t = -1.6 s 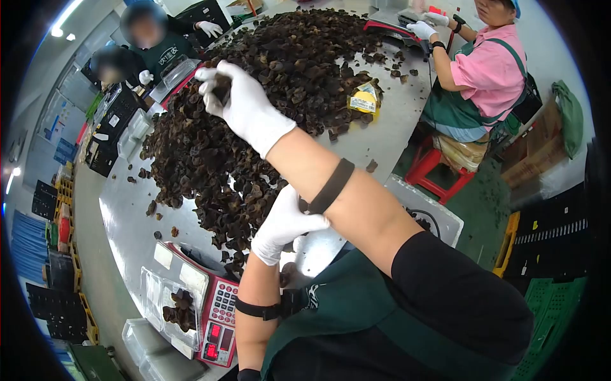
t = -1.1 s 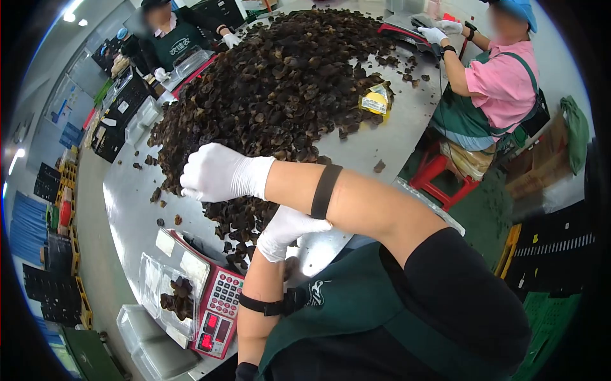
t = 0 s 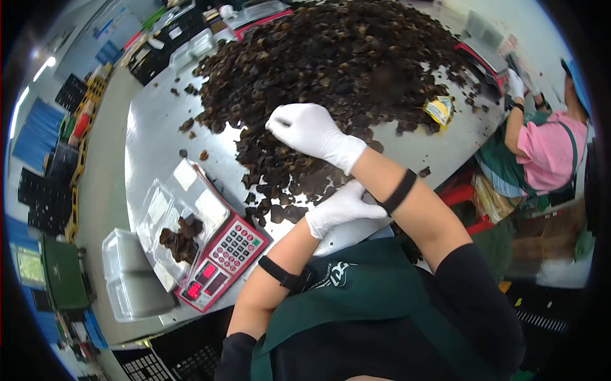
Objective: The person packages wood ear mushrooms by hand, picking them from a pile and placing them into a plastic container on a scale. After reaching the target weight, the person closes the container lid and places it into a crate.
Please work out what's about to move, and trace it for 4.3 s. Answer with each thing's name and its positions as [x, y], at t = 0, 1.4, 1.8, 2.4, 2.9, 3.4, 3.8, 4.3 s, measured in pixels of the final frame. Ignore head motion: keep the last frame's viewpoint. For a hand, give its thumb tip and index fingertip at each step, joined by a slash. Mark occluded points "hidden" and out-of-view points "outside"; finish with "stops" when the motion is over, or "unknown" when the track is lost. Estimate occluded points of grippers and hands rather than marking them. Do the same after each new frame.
small dark wood ear mushroom piece: hidden [354, 115] [302, 164] [422, 187] hidden hidden hidden hidden
left hand: [388, 209]/[390, 174] [349, 186]/[354, 173] [304, 179]/[302, 180] [299, 168]/[297, 160] [288, 155]/[284, 154] [279, 194]/[278, 182] [296, 195]/[292, 175] [378, 186]/[386, 187]
right hand: [269, 124]/[275, 125] [344, 95]/[327, 97] [306, 165]/[304, 154] [423, 185]/[420, 181] [341, 161]/[338, 149] [346, 147]/[352, 150] [322, 125]/[323, 127] [278, 137]/[283, 130]

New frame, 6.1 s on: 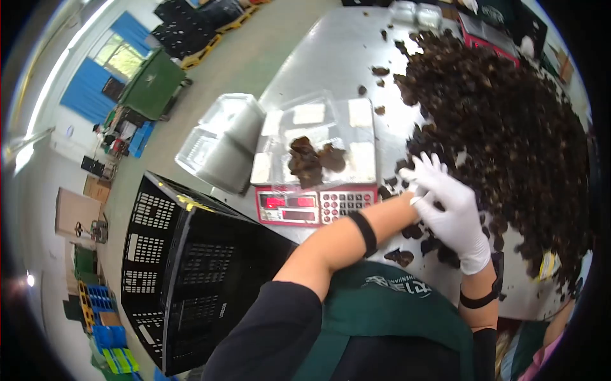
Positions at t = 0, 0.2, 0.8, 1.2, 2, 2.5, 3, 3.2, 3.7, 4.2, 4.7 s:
small handful of wood ear mushrooms: hidden hidden hidden hidden hidden hidden [473, 141] [463, 157] [422, 182] [266, 148] [280, 155]
large handful of wood ear mushrooms: hidden hidden hidden hidden hidden hidden hidden hidden [487, 172] [439, 167] [361, 120]
left hand: [438, 169]/[439, 152] [421, 186]/[426, 160] [249, 110]/[247, 95] [352, 165]/[360, 146] [457, 194]/[470, 169] [480, 132]/[490, 114] [475, 123]/[478, 129] [459, 133]/[469, 144] [413, 156]/[431, 164] [253, 143]/[266, 132] [282, 175]/[279, 131]
right hand: [424, 200]/[419, 174] [416, 200]/[407, 175] [453, 207]/[452, 187] [456, 220]/[460, 203] [505, 168]/[517, 150] [530, 199]/[534, 200] [519, 131]/[526, 107] [521, 132]/[523, 126] [495, 159]/[485, 151] [443, 151]/[431, 141] [357, 104]/[349, 102]

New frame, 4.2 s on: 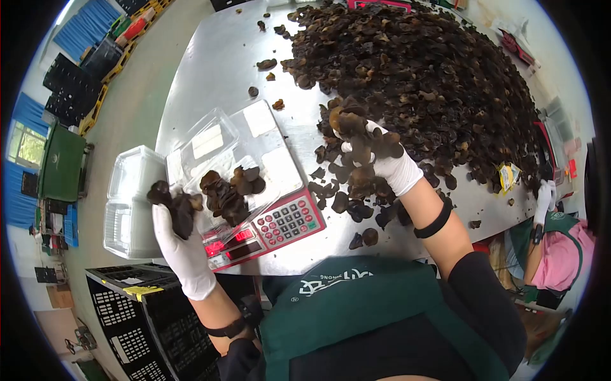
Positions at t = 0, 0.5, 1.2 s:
small handful of wood ear mushrooms: [177, 205] [195, 204] hidden
large handful of wood ear mushrooms: [364, 142] [263, 133] [214, 189]
left hand: [162, 208]/[170, 187] [207, 223]/[182, 180] [198, 220]/[163, 183]
right hand: [362, 124]/[345, 120] [252, 117]/[242, 117] [239, 196]/[202, 172]

